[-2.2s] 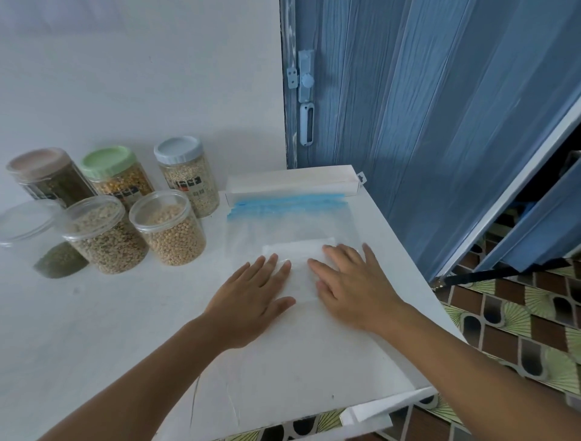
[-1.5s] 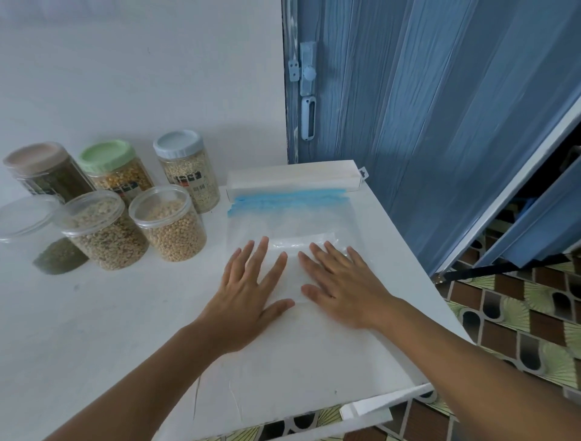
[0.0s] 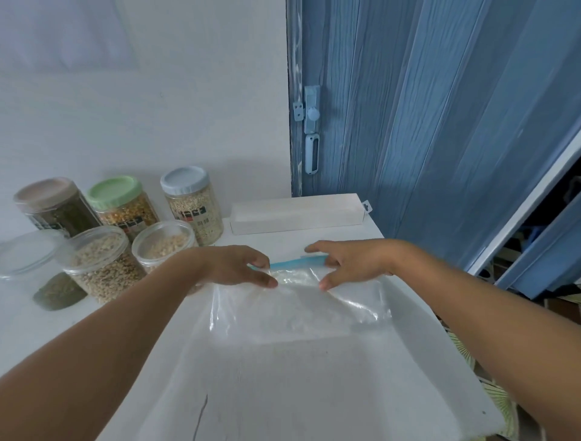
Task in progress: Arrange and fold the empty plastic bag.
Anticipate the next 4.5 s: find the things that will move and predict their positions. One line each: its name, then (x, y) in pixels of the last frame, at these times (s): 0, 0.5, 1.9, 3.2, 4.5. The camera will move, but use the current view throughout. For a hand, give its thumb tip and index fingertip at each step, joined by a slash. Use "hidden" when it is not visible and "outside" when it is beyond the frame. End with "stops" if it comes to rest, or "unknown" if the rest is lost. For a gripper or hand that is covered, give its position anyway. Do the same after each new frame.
clear plastic bag with blue zip strip: (298, 298) (296, 290) (298, 294) (301, 274) (294, 270)
left hand: (278, 282)/(265, 282) (277, 266)/(269, 250) (284, 330)/(288, 300) (280, 264)/(261, 275) (283, 261)/(282, 241)
right hand: (318, 286)/(307, 250) (316, 271)/(307, 237) (305, 295)/(306, 260) (323, 264)/(319, 248) (308, 271)/(305, 247)

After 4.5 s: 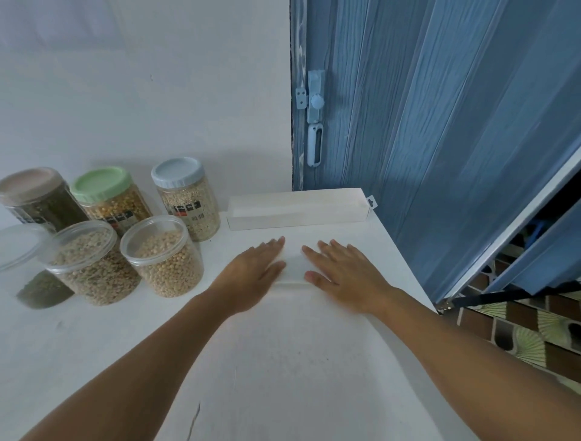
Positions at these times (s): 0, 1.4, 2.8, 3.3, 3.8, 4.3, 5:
clear plastic bag with blue zip strip: (294, 270) (292, 271) (296, 284) (293, 284) (286, 220) (296, 205) (297, 211)
left hand: (283, 261)/(282, 239) (260, 221)/(279, 212) (273, 309)/(270, 267) (268, 295)/(275, 235) (260, 225)/(257, 187) (276, 207)/(270, 188) (272, 209)/(265, 214)
right hand: (309, 272)/(307, 245) (310, 273)/(306, 245) (325, 299)/(303, 225) (326, 297)/(303, 228) (315, 233)/(303, 171) (322, 199)/(306, 156) (321, 217)/(314, 192)

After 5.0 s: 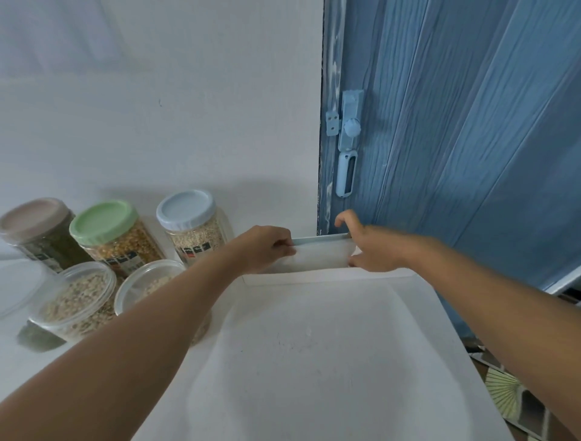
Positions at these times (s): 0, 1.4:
left hand: (291, 248)/(282, 254) (293, 274)/(288, 247)
right hand: (348, 260)/(341, 230) (340, 277)/(342, 250)

